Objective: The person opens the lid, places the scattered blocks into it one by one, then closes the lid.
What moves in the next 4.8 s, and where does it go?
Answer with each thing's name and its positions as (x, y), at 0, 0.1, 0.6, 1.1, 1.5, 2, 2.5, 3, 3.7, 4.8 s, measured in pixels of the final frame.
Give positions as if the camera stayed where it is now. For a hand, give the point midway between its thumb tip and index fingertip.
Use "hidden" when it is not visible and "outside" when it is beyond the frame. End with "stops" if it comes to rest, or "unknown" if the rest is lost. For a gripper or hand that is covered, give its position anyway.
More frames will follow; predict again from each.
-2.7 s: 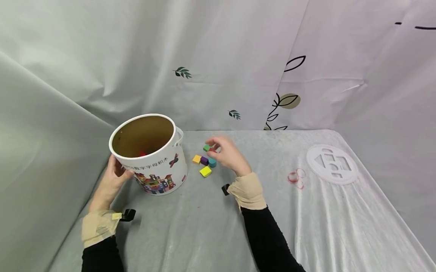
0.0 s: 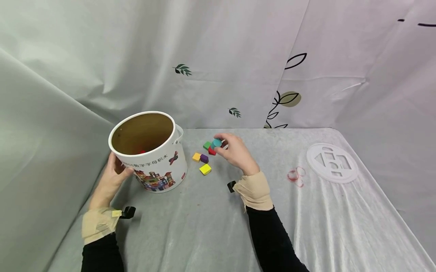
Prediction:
teal cylinder block: (217, 144) (216, 144) (207, 141) (166, 127) (147, 136) hidden hidden hidden hidden hidden
right hand: (210, 144) (209, 144) (200, 139) (158, 126) (138, 134) (139, 138) (147, 139) (191, 146) (198, 168) (198, 177)

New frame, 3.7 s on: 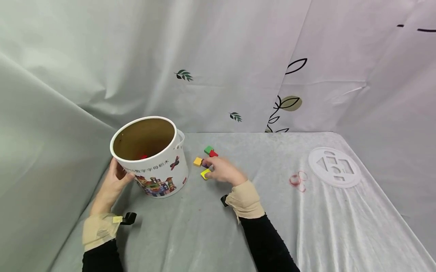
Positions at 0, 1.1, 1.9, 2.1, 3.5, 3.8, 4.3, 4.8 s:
yellow block: (205, 175) (205, 178) (213, 161) (213, 156) (141, 138) (142, 142) (142, 144) (142, 147)
right hand: (200, 172) (199, 182) (204, 163) (203, 156) (131, 137) (132, 142) (133, 145) (134, 146)

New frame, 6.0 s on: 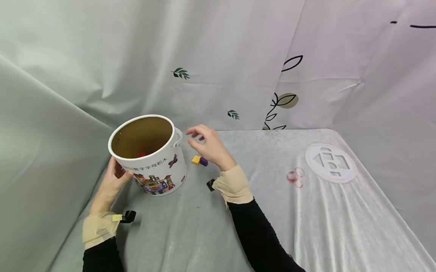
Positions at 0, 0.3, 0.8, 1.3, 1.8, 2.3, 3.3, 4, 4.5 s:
purple block: (204, 162) (204, 162) (204, 162) (203, 160) (204, 160) (203, 160) (206, 153) (179, 127) (147, 136)
right hand: (182, 137) (195, 146) (198, 157) (197, 160) (197, 162) (197, 163) (200, 154) (168, 125) (136, 135)

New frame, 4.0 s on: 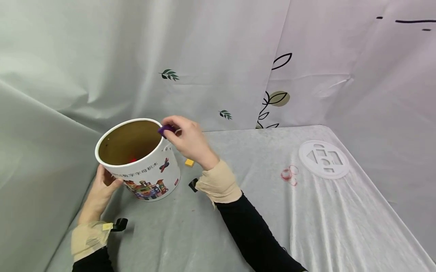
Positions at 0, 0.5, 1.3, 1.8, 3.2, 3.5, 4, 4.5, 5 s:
purple block: (166, 131) (134, 141) hidden hidden hidden hidden hidden hidden hidden
right hand: (157, 129) (123, 140) (127, 143) (129, 141) (198, 151) (199, 154) (199, 155) (200, 156) (198, 149)

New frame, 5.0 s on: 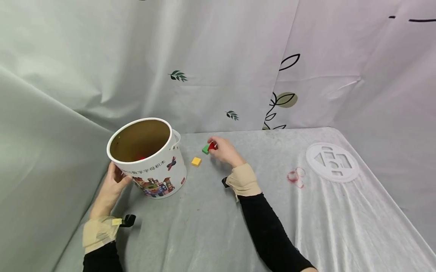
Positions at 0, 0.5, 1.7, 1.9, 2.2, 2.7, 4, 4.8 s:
red block: (213, 146) (201, 138) (146, 141) (146, 141) hidden hidden hidden hidden
right hand: (204, 148) (195, 138) (139, 143) (139, 143) (139, 143) (142, 142) (187, 157) (189, 162)

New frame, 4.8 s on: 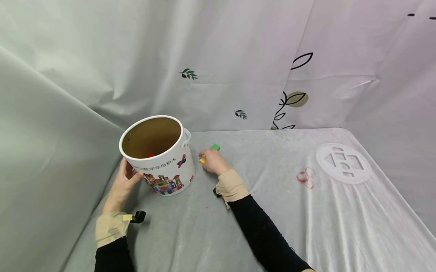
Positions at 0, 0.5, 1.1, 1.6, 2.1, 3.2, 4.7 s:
orange block: (202, 159) (204, 156) (207, 142) (190, 129) (164, 128) hidden hidden
right hand: (198, 161) (199, 157) (202, 143) (185, 129) (159, 129) (154, 138) (206, 144)

